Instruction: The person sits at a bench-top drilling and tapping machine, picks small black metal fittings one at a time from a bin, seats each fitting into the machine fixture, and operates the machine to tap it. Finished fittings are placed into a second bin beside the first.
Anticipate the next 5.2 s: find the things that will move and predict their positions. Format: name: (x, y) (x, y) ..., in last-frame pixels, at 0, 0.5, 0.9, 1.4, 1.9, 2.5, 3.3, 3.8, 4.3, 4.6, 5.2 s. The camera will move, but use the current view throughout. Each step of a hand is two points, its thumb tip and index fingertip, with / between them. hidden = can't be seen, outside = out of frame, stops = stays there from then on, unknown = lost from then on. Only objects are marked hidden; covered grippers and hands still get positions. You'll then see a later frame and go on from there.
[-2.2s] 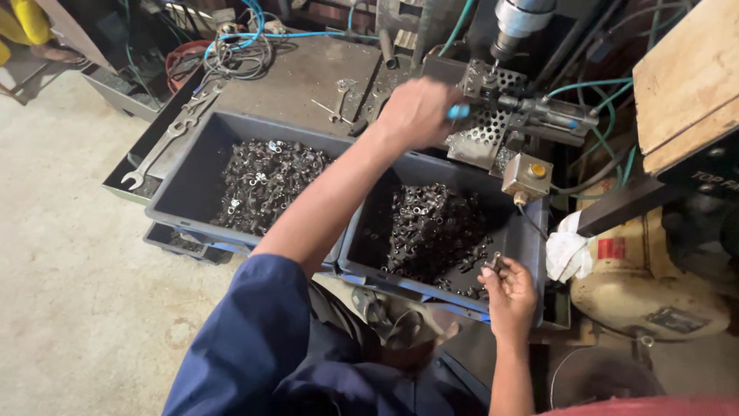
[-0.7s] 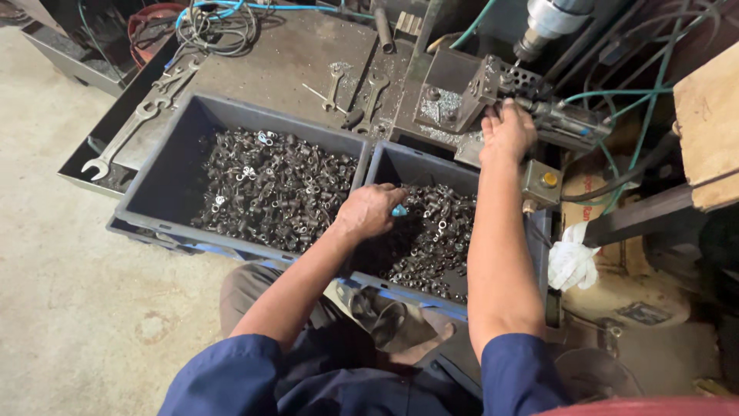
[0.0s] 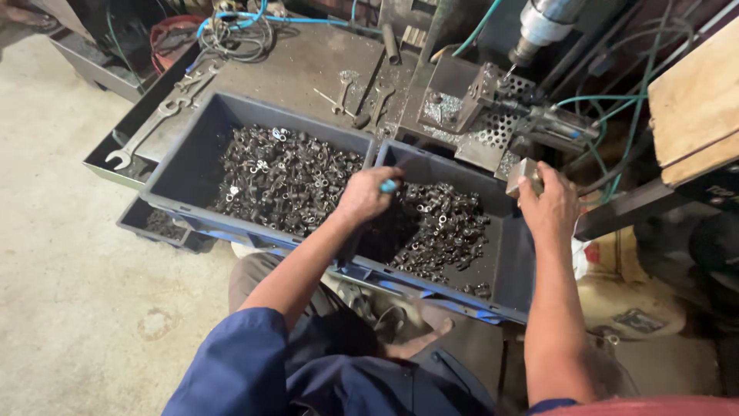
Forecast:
thin metal file with blue handle: (391, 183) (266, 133) (255, 128) (268, 135) (396, 232) (397, 204) (398, 207) (393, 221) (454, 128) (496, 114) (386, 184)
small black metal fitting: hidden hidden hidden (287, 152) (430, 246) (512, 264) (546, 266) (503, 267) (533, 258) (525, 260) (518, 225)
left hand: (390, 188)/(398, 172) (267, 158)/(269, 151) (261, 151)/(264, 149) (292, 151)/(287, 150) (422, 248)/(426, 249) (402, 239)/(402, 228) (382, 239)/(399, 200) (383, 237)/(396, 212) (448, 138)/(459, 121) (477, 108)/(474, 108) (386, 189)/(395, 177)
right hand: (520, 184)/(540, 166) (490, 264)/(505, 248) (490, 266)/(502, 253) (474, 262)/(482, 246) (431, 257)/(436, 235) (508, 267)/(518, 258) (545, 275)/(556, 272) (517, 273)/(518, 265) (533, 271)/(541, 267) (528, 272)/(534, 267) (525, 236)/(528, 229)

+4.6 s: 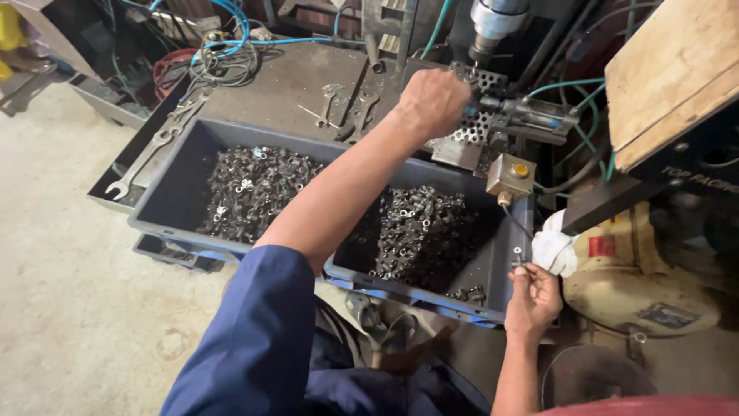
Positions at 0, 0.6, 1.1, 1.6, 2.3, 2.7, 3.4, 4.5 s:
thin metal file with blue handle: (466, 111) (366, 192) (380, 192) (379, 193) (377, 194) (374, 193) (303, 152) (304, 161)
small black metal fitting: (518, 259) (506, 222) (476, 112) (476, 113) hidden hidden hidden hidden
left hand: (446, 106)/(444, 107) (367, 197)/(375, 184) (366, 217)/(377, 197) (365, 212)/(376, 198) (365, 214)/(375, 198) (364, 209)/(377, 194) (298, 184)/(303, 174) (296, 180)/(305, 169)
right hand: (522, 271)/(528, 265) (514, 234)/(518, 226) (481, 104)/(486, 103) (486, 101)/(485, 104) (514, 161)/(525, 150) (482, 179)/(508, 154) (452, 262)/(460, 249) (447, 266)/(456, 252)

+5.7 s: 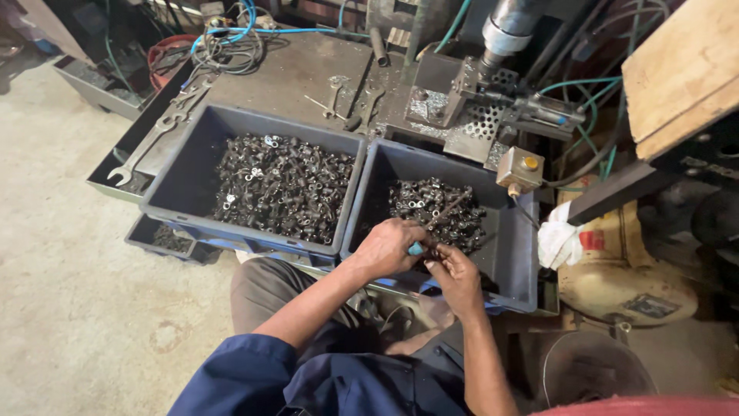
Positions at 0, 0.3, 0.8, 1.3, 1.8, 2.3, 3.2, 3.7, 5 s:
thin metal file with blue handle: (434, 223) (443, 222) (430, 215) (437, 136) (483, 97) (489, 99) (398, 192) (398, 192) (395, 181)
small black metal fitting: (431, 251) (442, 258) (479, 243) (531, 246) (522, 247) (517, 245) (486, 104) hidden hidden
left hand: (419, 257)/(426, 245) (428, 255)/(437, 242) (411, 247)/(428, 226) (433, 145)/(441, 129) (465, 98)/(464, 94) (470, 106)/(470, 100) (391, 202)/(404, 184) (391, 202)/(403, 184) (390, 196)/(398, 180)
right hand: (429, 263)/(431, 245) (455, 252)/(438, 245) (489, 253)/(487, 239) (530, 255)/(544, 250) (525, 256)/(531, 253) (522, 254)/(527, 251) (492, 97)/(496, 97) (485, 125)/(494, 112) (442, 246)/(482, 207)

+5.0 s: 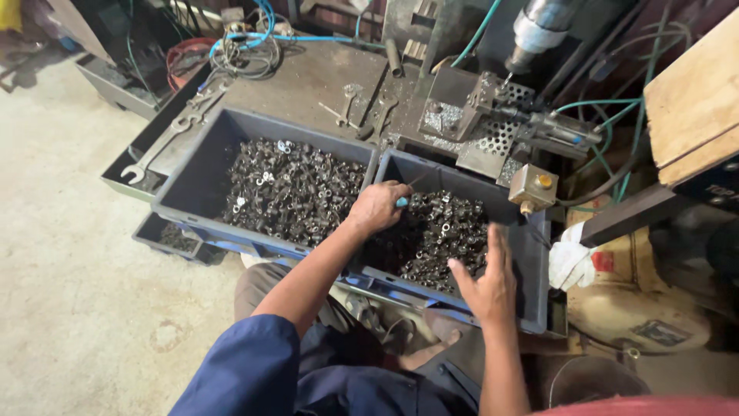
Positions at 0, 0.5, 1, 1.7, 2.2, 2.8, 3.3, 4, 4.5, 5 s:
thin metal file with blue handle: (406, 192) (321, 149) (312, 160) (308, 160) (303, 159) (442, 224) (436, 206) (486, 112) (388, 185) (399, 195)
small black metal fitting: hidden hidden hidden hidden hidden (457, 249) (541, 274) (525, 275) (502, 252) (501, 135)
left hand: (400, 207)/(409, 191) (312, 174)/(318, 164) (306, 184)/(308, 184) (308, 189)/(311, 185) (308, 192)/(309, 184) (432, 276)/(444, 250) (418, 229)/(430, 203) (472, 119)/(472, 115) (393, 193)/(397, 181) (394, 204)/(402, 185)
right hand: (453, 260)/(495, 223) (455, 268)/(465, 253) (479, 266)/(485, 257) (441, 250)/(474, 223) (531, 266)/(547, 244) (453, 252)/(455, 238) (542, 273)/(548, 263) (515, 277)/(526, 266) (499, 256)/(506, 242) (508, 133)/(511, 131)

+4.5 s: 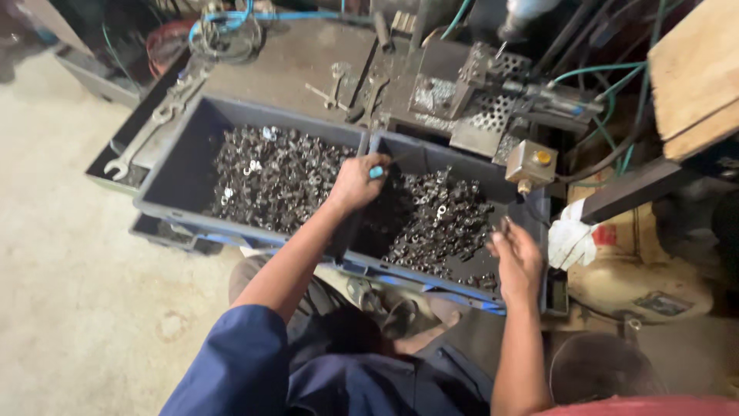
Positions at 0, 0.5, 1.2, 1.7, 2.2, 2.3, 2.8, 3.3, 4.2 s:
thin metal file with blue handle: (380, 168) (392, 177) (390, 176) (390, 177) (371, 164) (344, 157) (282, 134) (289, 132) (430, 205)
small black metal fitting: (500, 231) (496, 109) hidden hidden hidden hidden hidden hidden hidden
left hand: (385, 175)/(389, 163) (386, 187)/(394, 167) (386, 187)/(394, 166) (386, 189)/(396, 167) (370, 174)/(380, 156) (343, 169)/(351, 148) (279, 158)/(282, 155) (289, 157)/(289, 152) (423, 238)/(428, 227)
right hand: (497, 236)/(504, 221) (504, 106)/(507, 104) (502, 133)/(515, 112) (530, 163)/(545, 147) (448, 216)/(475, 184) (465, 227)/(495, 200) (475, 245)/(505, 223) (477, 244)/(497, 224) (443, 248)/(437, 236)

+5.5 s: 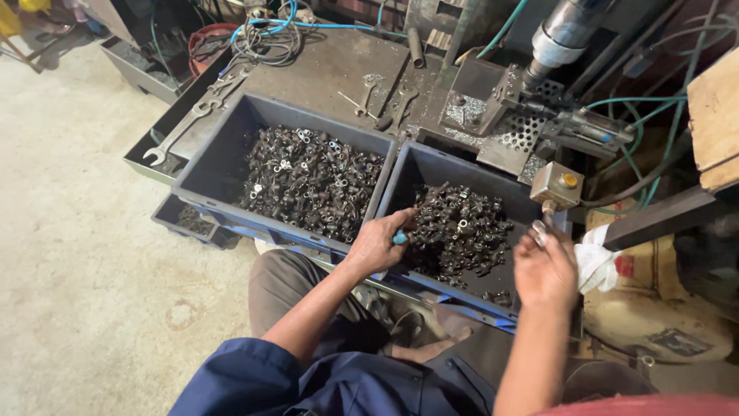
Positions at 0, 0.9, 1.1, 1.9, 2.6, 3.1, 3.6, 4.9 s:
thin metal file with blue handle: (409, 222) (525, 109) (499, 112) (426, 193) (428, 193) (423, 191) (403, 164) (344, 155)
small black metal fitting: (539, 233) (557, 268) (555, 266) (527, 119) hidden hidden hidden hidden
left hand: (406, 238)/(414, 211) (507, 105)/(505, 104) (497, 129)/(498, 124) (420, 203)/(430, 187) (422, 203)/(432, 188) (419, 199)/(427, 185) (416, 174)/(416, 162) (345, 183)/(345, 178)
right hand: (550, 239)/(550, 223) (554, 283)/(564, 278) (554, 280)/(563, 274) (534, 116)/(537, 117) (555, 177)/(565, 166) (550, 189)/(572, 176) (479, 258)/(495, 242) (537, 190)/(509, 169)

